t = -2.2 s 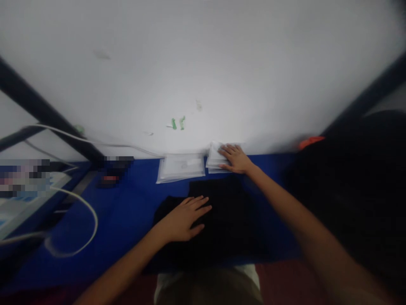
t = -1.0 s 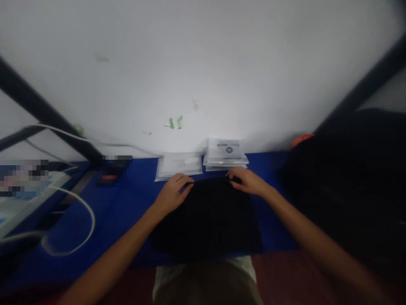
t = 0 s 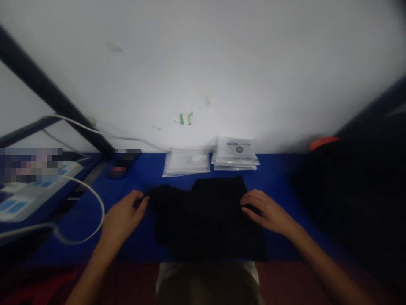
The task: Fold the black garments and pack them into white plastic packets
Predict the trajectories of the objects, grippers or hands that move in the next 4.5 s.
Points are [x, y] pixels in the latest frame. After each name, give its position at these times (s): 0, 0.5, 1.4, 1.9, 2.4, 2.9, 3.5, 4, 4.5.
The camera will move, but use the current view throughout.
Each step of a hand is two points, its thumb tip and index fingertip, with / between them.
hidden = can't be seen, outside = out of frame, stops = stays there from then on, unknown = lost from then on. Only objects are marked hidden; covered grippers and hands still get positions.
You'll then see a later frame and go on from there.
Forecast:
black garment: [203, 224] [222, 230] [212, 215] [214, 219] [217, 219] [218, 217] [219, 215] [212, 212] [211, 210]
white plastic packet with logo: [187, 162] [187, 162] [187, 162] [187, 162] [187, 162] [187, 162] [183, 167] [199, 182] [192, 191]
left hand: [147, 197]/[142, 203] [221, 213]/[219, 208] [194, 193]/[192, 190] [198, 192]/[198, 193] [183, 170]/[184, 170] [179, 169]/[181, 170] [180, 180]/[185, 165] [188, 209]/[211, 181] [196, 214]/[215, 191]
right hand: [245, 209]/[241, 207] [237, 220]/[232, 214] [230, 224]/[220, 213] [224, 240]/[207, 207] [219, 221]/[203, 203] [221, 215]/[205, 201] [226, 207]/[207, 200] [223, 203]/[208, 191] [207, 199]/[204, 198]

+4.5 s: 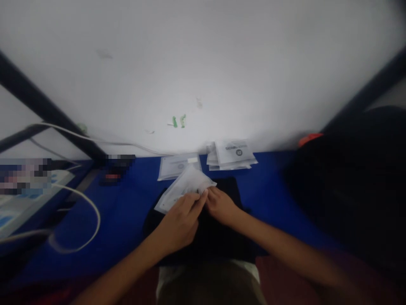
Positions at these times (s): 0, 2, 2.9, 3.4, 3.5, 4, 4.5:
white plastic packet with logo: [185, 191] [199, 194] [201, 197] [194, 205] [193, 207] [237, 196] [254, 182]
left hand: [193, 215]/[209, 190] [180, 207]/[174, 195] [187, 217]/[182, 207] [177, 220]/[175, 214] [182, 223]/[181, 218] [186, 237]/[193, 219] [203, 275]/[209, 223]
right hand: [203, 199]/[200, 199] [200, 214]/[192, 202] [192, 227]/[195, 229] [224, 211]/[220, 205] [212, 217]/[205, 199] [243, 198]/[233, 191] [264, 191]/[250, 173]

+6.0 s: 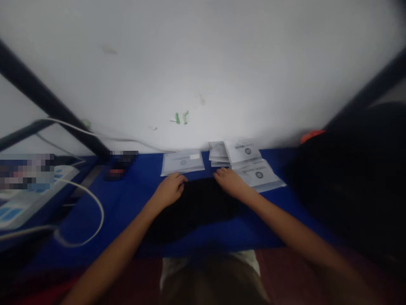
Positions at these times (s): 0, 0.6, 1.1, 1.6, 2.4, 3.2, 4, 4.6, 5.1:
black garment: [198, 203] [189, 203] [190, 203] [198, 193] [201, 197] [216, 239] [188, 209] [194, 195] hidden
white plastic packet with logo: [183, 162] [183, 162] [183, 162] [183, 162] [183, 162] [183, 162] [192, 179] [195, 174] [188, 184]
left hand: [182, 184]/[187, 181] [173, 222]/[177, 221] [150, 208]/[146, 207] [202, 217]/[211, 202] [192, 208]/[198, 204] [174, 171]/[178, 167] [185, 199]/[193, 181] [179, 201]/[193, 184] [188, 208]/[207, 184]
right hand: [221, 178]/[217, 179] [231, 209]/[230, 211] [231, 209]/[228, 206] [219, 228]/[212, 217] [213, 214]/[200, 205] [222, 250]/[206, 241] [198, 223]/[192, 225] [207, 200]/[200, 198] unknown

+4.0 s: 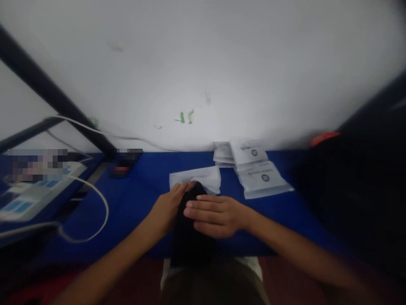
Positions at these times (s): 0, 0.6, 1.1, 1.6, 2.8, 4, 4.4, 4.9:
black garment: [193, 222] [198, 205] hidden hidden hidden hidden hidden hidden
white plastic packet with logo: [195, 180] [199, 175] [192, 186] [195, 191] [208, 196] [192, 188] [184, 198] [186, 220]
left hand: [188, 201]/[196, 182] [182, 202]/[197, 186] [191, 210]/[211, 186] [184, 210]/[188, 193] [195, 209]/[188, 199] [193, 208]/[190, 203] [190, 216]/[187, 220] unknown
right hand: [201, 227]/[195, 229] [210, 203]/[203, 201] unknown

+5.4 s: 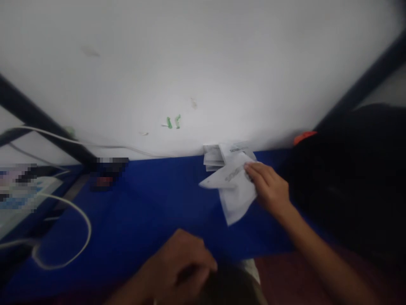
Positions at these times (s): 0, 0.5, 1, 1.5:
white plastic packet with logo: [233, 185] [251, 175] stops
left hand: [185, 278]/[191, 265] [203, 196]/[206, 187] [203, 200]/[202, 182] [198, 195]/[200, 181]
right hand: [253, 179]/[242, 166] [238, 198]/[236, 171] [226, 192]/[228, 167] [198, 197]/[202, 178]

